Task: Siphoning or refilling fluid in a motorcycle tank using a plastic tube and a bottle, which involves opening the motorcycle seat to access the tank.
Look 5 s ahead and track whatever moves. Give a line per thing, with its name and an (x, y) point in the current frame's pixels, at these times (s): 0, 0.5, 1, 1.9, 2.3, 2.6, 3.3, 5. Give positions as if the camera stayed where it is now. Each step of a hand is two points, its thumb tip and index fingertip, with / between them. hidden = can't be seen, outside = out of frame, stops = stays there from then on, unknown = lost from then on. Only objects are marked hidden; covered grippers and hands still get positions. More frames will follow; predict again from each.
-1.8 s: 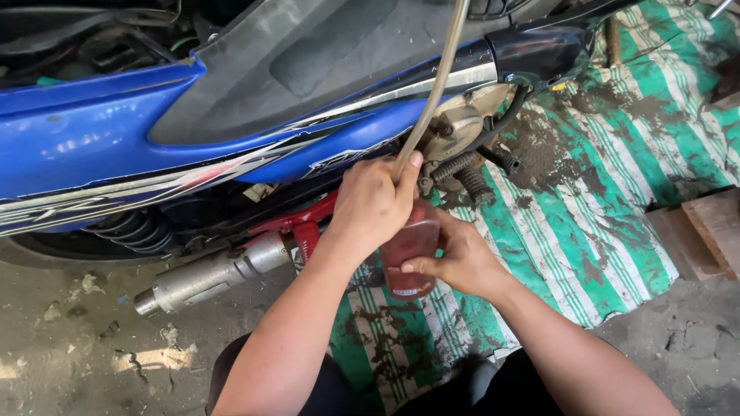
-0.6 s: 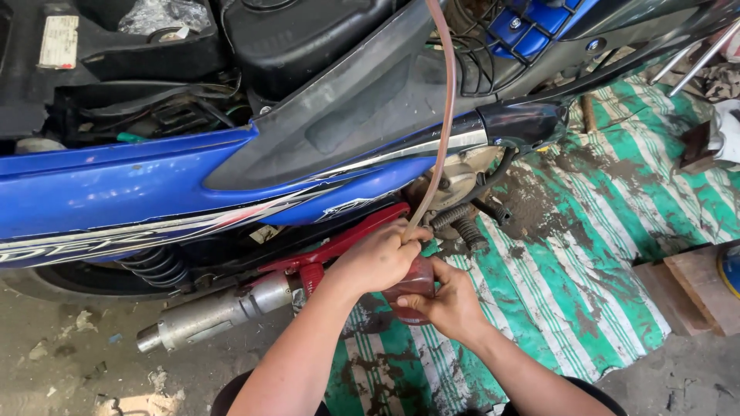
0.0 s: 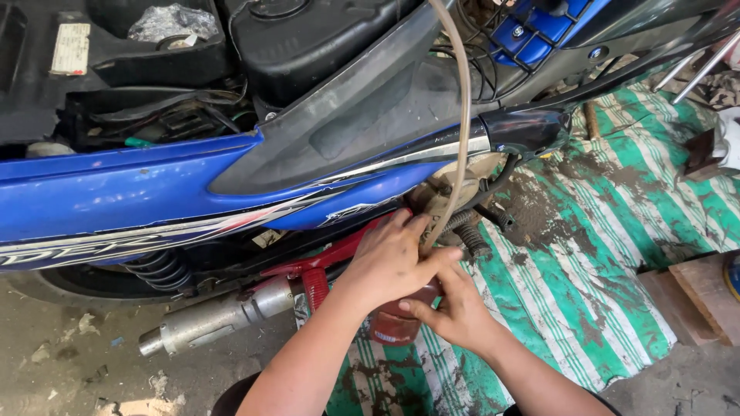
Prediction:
red translucent plastic bottle: (401, 310) (403, 293) (419, 305) (437, 290) (431, 284) (429, 288) (429, 293) (423, 272)
clear plastic tube: (466, 98) (465, 82) (490, 75) (498, 99) (485, 85) (476, 94) (467, 98) (476, 53)
left hand: (458, 250)/(428, 216) outside/(459, 3) (490, 34)/(495, 48) (451, 240)/(424, 259) (443, 246)/(427, 264) (429, 248)/(435, 253) (437, 255)/(436, 255) outside
right hand: (402, 303)/(413, 273) (404, 295)/(414, 251) (416, 310)/(414, 263) (412, 317)/(422, 275) (404, 307)/(415, 288) (407, 304)/(415, 291) (407, 310)/(419, 264) (437, 269)/(452, 223)

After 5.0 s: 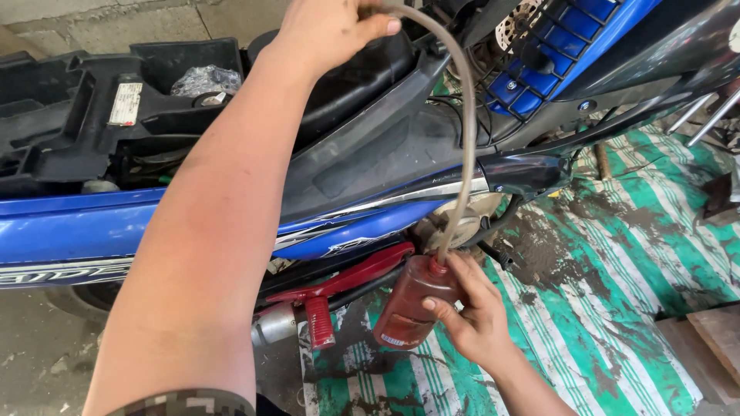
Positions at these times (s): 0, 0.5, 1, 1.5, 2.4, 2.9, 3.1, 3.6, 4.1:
red translucent plastic bottle: (415, 303) (413, 302) (409, 339) (426, 318) stops
clear plastic tube: (468, 102) (440, 109) (428, 124) (431, 127) (424, 132) (423, 132) (423, 134) (429, 134) (429, 137)
left hand: (393, 25)/(386, 18) (370, 30)/(367, 34) (460, 272)/(434, 248) (432, 259)/(411, 296) (419, 270)/(422, 286) (424, 276)/(426, 286) (413, 273)/(424, 278) (411, 280)/(426, 276) (416, 279)/(428, 276)
right hand: (429, 300)/(444, 256) (425, 297)/(441, 252) (417, 315)/(426, 278) (407, 338)/(416, 304) (398, 335)/(416, 307) (404, 330)/(431, 317) (406, 323)/(432, 315) (399, 325)/(429, 326) (399, 337)/(425, 318)

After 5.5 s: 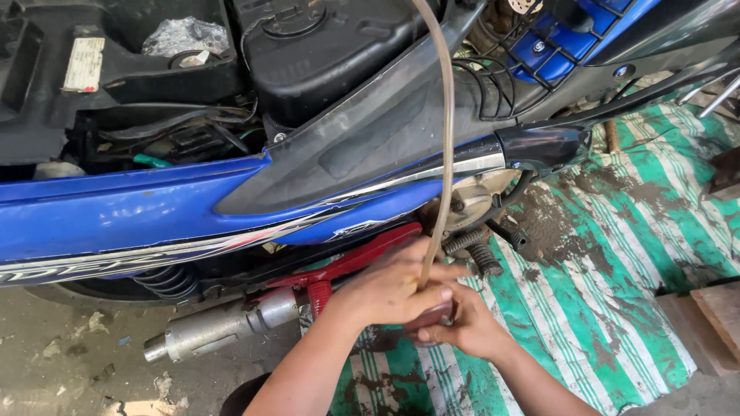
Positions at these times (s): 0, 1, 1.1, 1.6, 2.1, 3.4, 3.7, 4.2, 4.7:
red translucent plastic bottle: (431, 317) (431, 318) (430, 316) (413, 358) (544, 395) outside outside outside (697, 414)
clear plastic tube: (449, 113) (449, 114) (449, 113) (442, 122) (482, 180) (357, 75) (431, 80) (374, 27) (268, 42)
left hand: (449, 290)/(469, 275) (444, 288)/(466, 280) (442, 283)/(460, 271) (460, 292)/(458, 231) (475, 116)/(480, 230) (361, 53)/(358, 98) (447, 74)/(444, 84) (384, 10)/(401, 29) (269, 24)/(296, 54)
right hand: (417, 335)/(412, 299) (416, 337)/(415, 299) (415, 337)/(415, 298) (423, 341)/(428, 293) (565, 404)/(574, 325) outside outside outside outside/(659, 398)

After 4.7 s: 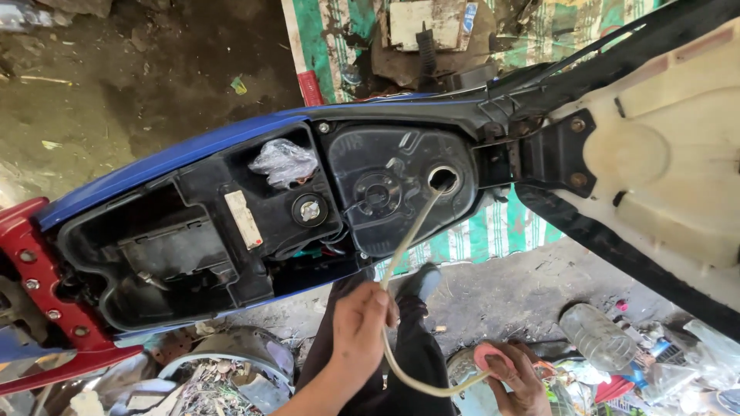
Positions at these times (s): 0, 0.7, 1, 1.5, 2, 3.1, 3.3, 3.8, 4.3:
red translucent plastic bottle: (493, 362) (473, 334) (470, 338) (478, 335) (473, 337) (470, 324) (468, 326) (479, 329) (473, 336)
clear plastic tube: (383, 300) (380, 298) (333, 293) (329, 297) (303, 310) (316, 302) (269, 341) (314, 343) (332, 321)
left hand: (383, 293)/(396, 316) (395, 282)/(371, 296) (441, 184)/(390, 211) (419, 183)/(402, 194) (377, 214)/(359, 224) (416, 191)/(384, 206) (352, 233)/(328, 254) (399, 239)/(374, 264) (402, 212)/(375, 225)
right hand: (489, 373)/(484, 360) (472, 355)/(464, 344) (462, 362)/(446, 354) (469, 350)/(459, 340) (464, 355)/(456, 344) (468, 336)/(459, 325) (463, 338)/(457, 329) (472, 340)/(469, 326) (464, 343)/(457, 338)

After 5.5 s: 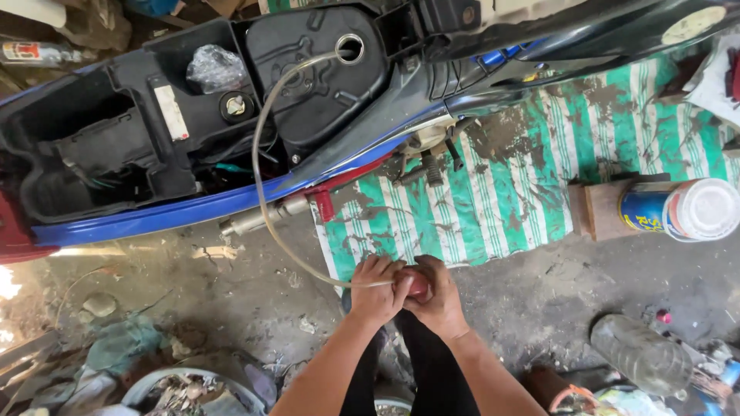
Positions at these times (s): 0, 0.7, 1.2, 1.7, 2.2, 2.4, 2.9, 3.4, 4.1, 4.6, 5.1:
red translucent plastic bottle: (415, 283) (404, 240) (403, 241) (406, 240) (396, 247) (404, 235) (421, 227) (434, 224) (437, 204) (440, 207) (428, 210)
clear plastic tube: (257, 173) (247, 156) (263, 143) (269, 137) (284, 154) (294, 143) (290, 134) (290, 129) (313, 122) (323, 116) (301, 149)
left hand: (411, 274)/(403, 269) (395, 228)/(401, 220) (395, 231)/(402, 235) (405, 229)/(409, 225) (413, 233)/(401, 208) (404, 250)/(388, 219) (205, 156)/(197, 147) (222, 125)/(208, 145) (247, 148)/(224, 133) (227, 120)/(202, 111) (226, 114)/(207, 109)
right hand: (400, 296)/(419, 259) (396, 242)/(399, 229) (398, 243)/(399, 242) (388, 244)/(394, 229) (394, 242)/(400, 223) (408, 231)/(415, 212) (426, 223)/(436, 204) (440, 219)/(450, 201) (454, 198)/(461, 184) (463, 199)/(468, 175) (438, 204)/(439, 182)

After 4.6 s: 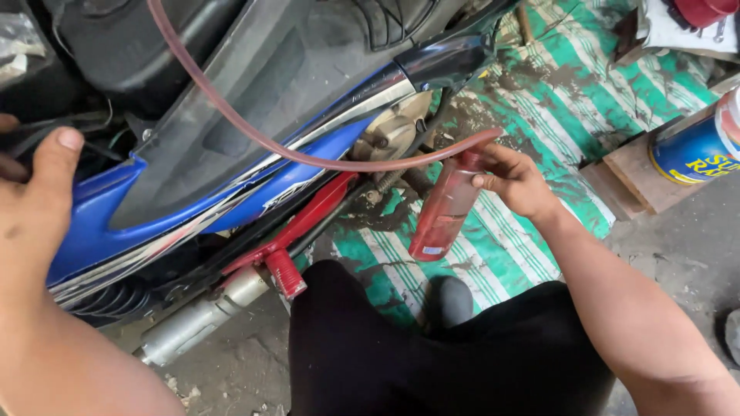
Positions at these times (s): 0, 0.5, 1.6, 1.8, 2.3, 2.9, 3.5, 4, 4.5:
red translucent plastic bottle: (447, 207) (432, 207) (429, 216) (424, 220) (421, 217) (425, 219) (426, 221) (420, 214) (418, 220)
clear plastic tube: (243, 125) (209, 164) (205, 168) (199, 178) (178, 184) (193, 174) (204, 158) (225, 160) (233, 150)
left hand: (62, 133)/(19, 129) (64, 127)/(31, 128) (44, 329)/(36, 274) (391, 269)/(374, 237) (422, 158)/(413, 164) (437, 168)/(428, 166) (367, 296)/(361, 272) (29, 84)/(26, 99) (70, 92)/(79, 118)
right hand: (474, 181)/(467, 148) (443, 191)/(432, 160) (440, 192)/(427, 167) (434, 196)/(423, 168) (428, 216)/(421, 158) (428, 212)/(418, 175) (431, 202)/(418, 176) (427, 200)/(414, 171) (422, 199)/(410, 171)

